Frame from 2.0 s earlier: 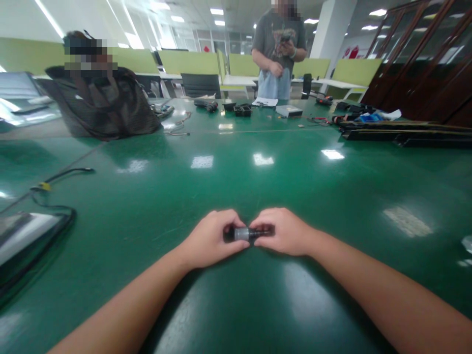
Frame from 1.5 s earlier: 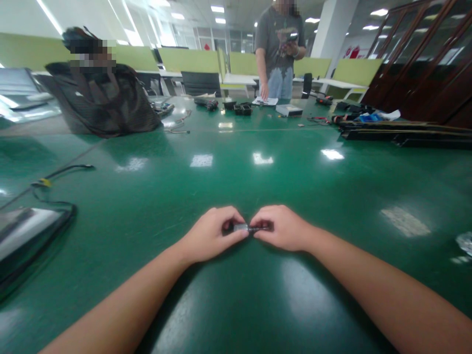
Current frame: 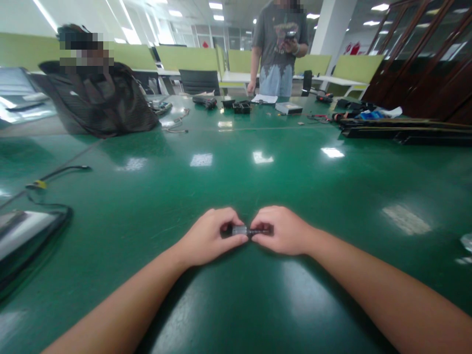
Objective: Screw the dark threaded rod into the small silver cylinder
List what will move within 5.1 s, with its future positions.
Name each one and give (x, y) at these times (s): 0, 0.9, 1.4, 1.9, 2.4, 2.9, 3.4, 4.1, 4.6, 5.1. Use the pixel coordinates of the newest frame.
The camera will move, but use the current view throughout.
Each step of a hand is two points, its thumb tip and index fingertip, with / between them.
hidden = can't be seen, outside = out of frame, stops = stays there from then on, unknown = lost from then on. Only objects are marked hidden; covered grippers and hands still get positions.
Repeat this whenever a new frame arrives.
right hand: (255, 238)/(253, 236) (260, 238)/(261, 234) (270, 236)/(269, 233) (264, 238)/(264, 234) (256, 236)/(250, 233) (254, 238)/(250, 234) (254, 237)/(249, 235) (258, 237)/(253, 235) (257, 239)/(256, 235) (261, 237)/(260, 234)

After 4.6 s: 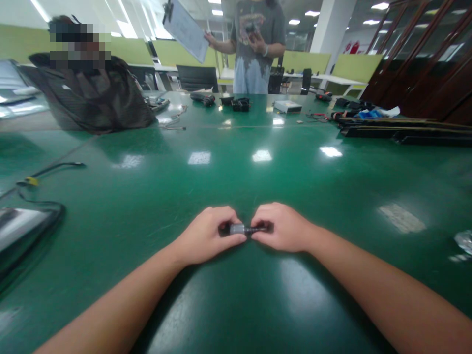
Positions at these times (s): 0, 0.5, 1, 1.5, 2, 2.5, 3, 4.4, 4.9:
right hand: (254, 237)/(254, 233) (259, 235)/(258, 232) (268, 233)/(267, 230) (271, 234)/(269, 230) (256, 235)/(248, 231) (252, 236)/(246, 233) (252, 236)/(249, 233) (258, 236)/(255, 233) (269, 232)/(266, 228)

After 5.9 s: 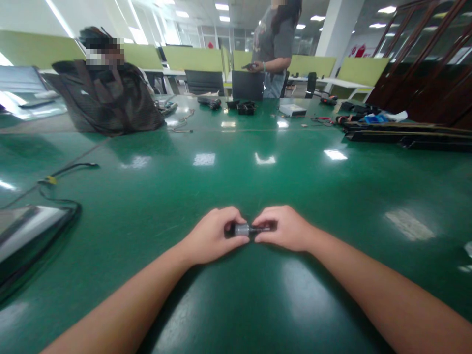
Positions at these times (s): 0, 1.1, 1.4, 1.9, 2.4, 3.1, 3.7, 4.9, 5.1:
right hand: (255, 241)/(251, 230) (253, 235)/(249, 230) (253, 235)/(250, 232) (254, 236)/(251, 234) (257, 236)/(253, 234) (260, 236)/(260, 232) (268, 234)/(268, 232) (259, 238)/(253, 232) (257, 235)/(251, 231)

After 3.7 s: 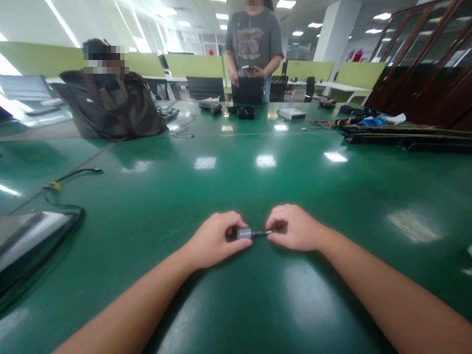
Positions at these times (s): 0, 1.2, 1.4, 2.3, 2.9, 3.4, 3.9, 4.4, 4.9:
right hand: (271, 237)/(270, 235) (261, 242)/(256, 235) (259, 238)/(253, 235) (257, 239)/(253, 237) (259, 239)/(256, 238) (261, 240)/(258, 237) (263, 240)/(262, 237) (268, 239)/(267, 235) (278, 235)/(276, 232)

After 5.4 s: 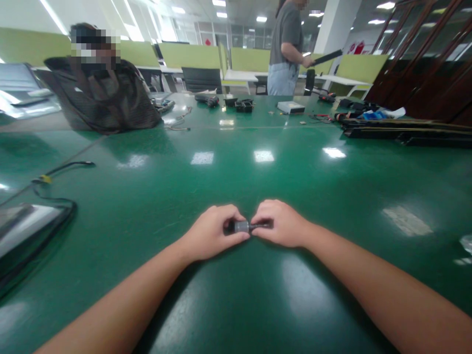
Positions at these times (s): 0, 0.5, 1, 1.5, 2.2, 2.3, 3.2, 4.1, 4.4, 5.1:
right hand: (253, 233)/(251, 230) (256, 232)/(253, 229) (252, 234)/(250, 230) (254, 233)/(252, 230) (259, 233)/(256, 231) (259, 233)/(256, 230) (276, 228)/(273, 226) (254, 232)/(249, 228) stops

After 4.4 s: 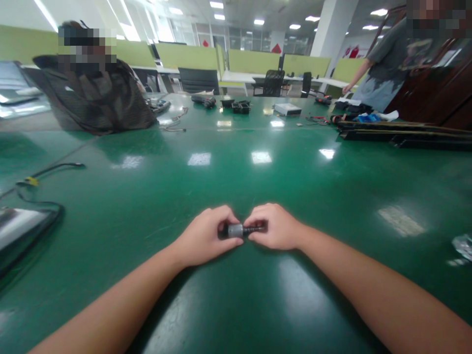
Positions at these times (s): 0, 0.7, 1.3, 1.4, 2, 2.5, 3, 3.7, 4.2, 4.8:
right hand: (252, 237)/(245, 232) (249, 238)/(245, 232) (250, 239)/(245, 232) (250, 239)/(246, 232) (250, 239)/(246, 232) (252, 237)/(248, 233) (253, 236)/(254, 233) (261, 231)/(260, 228) (251, 235)/(247, 230) (249, 236)/(244, 232)

